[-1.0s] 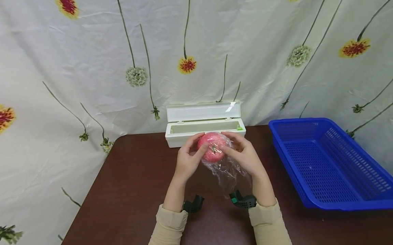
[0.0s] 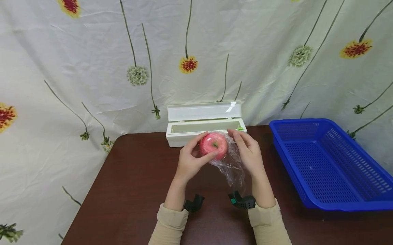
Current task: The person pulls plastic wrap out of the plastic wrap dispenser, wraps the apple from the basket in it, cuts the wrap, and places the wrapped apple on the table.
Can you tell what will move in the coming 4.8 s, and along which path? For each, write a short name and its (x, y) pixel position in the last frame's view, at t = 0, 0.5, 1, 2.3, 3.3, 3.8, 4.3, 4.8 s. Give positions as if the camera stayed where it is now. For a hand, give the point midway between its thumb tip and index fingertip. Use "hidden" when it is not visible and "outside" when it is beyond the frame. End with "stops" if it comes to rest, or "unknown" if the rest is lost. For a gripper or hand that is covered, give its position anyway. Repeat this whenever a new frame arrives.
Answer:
red apple in clear plastic wrap: (214, 146) (218, 146) (219, 148) (222, 147) (213, 142) (213, 141) (215, 145) (215, 153)
right hand: (224, 132) (224, 130) (220, 131) (225, 129) (215, 132) (213, 136) (214, 139) (211, 147)

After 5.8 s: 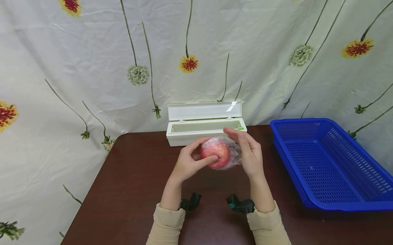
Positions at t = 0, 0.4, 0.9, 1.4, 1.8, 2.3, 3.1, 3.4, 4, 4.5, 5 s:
red apple in clear plastic wrap: (216, 153) (219, 154) (221, 155) (223, 151) (221, 150) (217, 143) stops
left hand: (206, 148) (210, 149) (212, 149) (211, 145) (209, 143) (203, 139) (203, 140) (204, 144) (206, 145) stops
right hand: (226, 132) (223, 134) (222, 133) (226, 131) (225, 129) (228, 130) (218, 143) (218, 144) (214, 147) (217, 138) (214, 138)

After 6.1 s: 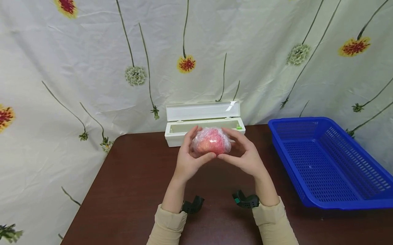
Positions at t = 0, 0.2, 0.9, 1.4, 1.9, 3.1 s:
right hand: (214, 143) (216, 140) (220, 136) (217, 141) (216, 140) (213, 144)

